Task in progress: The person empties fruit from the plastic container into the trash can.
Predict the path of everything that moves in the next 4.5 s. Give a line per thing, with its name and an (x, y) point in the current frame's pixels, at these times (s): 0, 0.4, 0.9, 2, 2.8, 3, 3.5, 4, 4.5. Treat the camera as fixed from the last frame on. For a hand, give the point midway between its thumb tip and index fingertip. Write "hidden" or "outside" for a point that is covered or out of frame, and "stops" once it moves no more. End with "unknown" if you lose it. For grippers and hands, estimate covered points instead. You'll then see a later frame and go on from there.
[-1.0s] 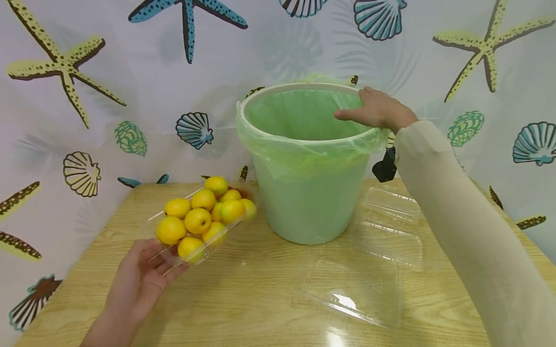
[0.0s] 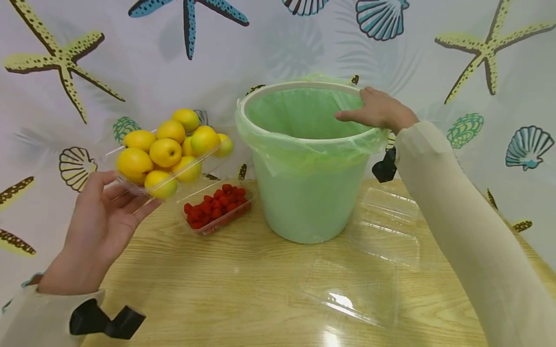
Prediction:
large clear plastic container: (169, 161) (160, 132) (193, 106) (264, 95) (284, 97) (287, 100) (286, 102) (293, 107) (294, 107)
bunch of yellow lemons: (170, 153) (161, 126) (196, 100) (265, 90) (286, 97) (294, 105) (285, 104) (307, 121) hidden
left hand: (131, 169) (125, 147) (155, 120) (224, 94) (244, 90) (246, 91) (251, 93) (266, 102) (268, 105)

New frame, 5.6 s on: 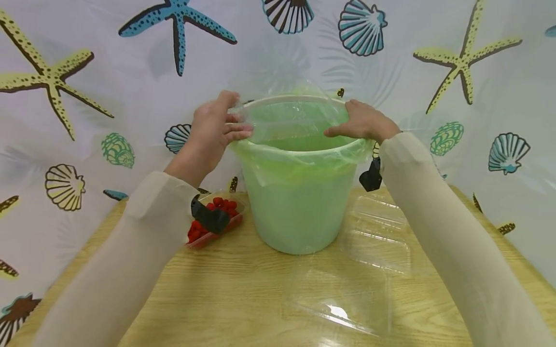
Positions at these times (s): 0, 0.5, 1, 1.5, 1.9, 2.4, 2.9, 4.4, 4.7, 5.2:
large clear plastic container: (280, 110) (263, 116) (232, 120) (195, 128) (173, 143) (177, 180) (181, 204) (224, 274) (232, 283) (237, 289)
left hand: (227, 106) (205, 113) (177, 120) (145, 135) (117, 146) (117, 175) (134, 199) (184, 259) (192, 264) (199, 282)

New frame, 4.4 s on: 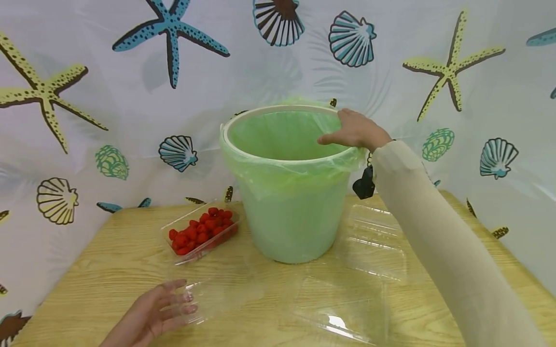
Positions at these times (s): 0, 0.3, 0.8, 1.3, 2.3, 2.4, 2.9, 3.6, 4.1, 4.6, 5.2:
large clear plastic container: (219, 285) (227, 294) (232, 300) stops
small clear plastic container: (202, 232) (202, 232) (202, 232) (202, 232) (202, 232) (202, 232) (203, 230) (200, 236) (195, 238) (191, 243) (184, 230)
bunch of red strawberries: (201, 230) (201, 230) (201, 230) (201, 230) (201, 230) (201, 230) (202, 228) (199, 233) (194, 235) (190, 241) (185, 228)
left hand: (179, 270) (187, 275) (193, 294) (191, 294) (172, 242) (169, 240) (168, 235) (166, 239) (164, 236) (163, 244) (160, 238)

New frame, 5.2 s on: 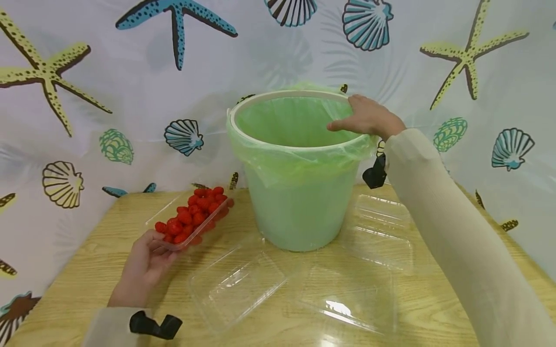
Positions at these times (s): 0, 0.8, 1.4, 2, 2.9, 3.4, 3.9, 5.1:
small clear plastic container: (191, 218) (178, 180) (164, 136) (205, 111) (260, 115) (267, 120) (269, 119) (272, 117)
bunch of red strawberries: (192, 216) (179, 179) (166, 136) (207, 110) (263, 117) (270, 123) (271, 126) (277, 131)
left hand: (166, 225) (152, 186) (136, 141) (171, 106) (232, 103) (240, 107) (242, 106) (255, 109)

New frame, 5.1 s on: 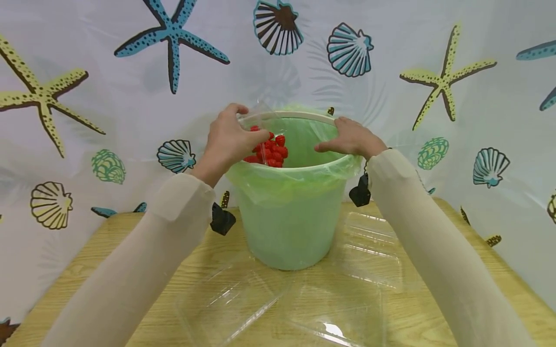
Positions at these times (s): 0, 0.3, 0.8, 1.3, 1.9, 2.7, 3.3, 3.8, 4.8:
small clear plastic container: (262, 136) (266, 136) (265, 135) (262, 132) (253, 122) (185, 135) (159, 168) (166, 212) hidden
bunch of red strawberries: (268, 149) (273, 151) (279, 148) hidden hidden hidden hidden hidden hidden
left hand: (247, 128) (251, 133) (256, 128) (246, 124) (212, 116) (145, 130) (114, 170) (135, 207) unknown

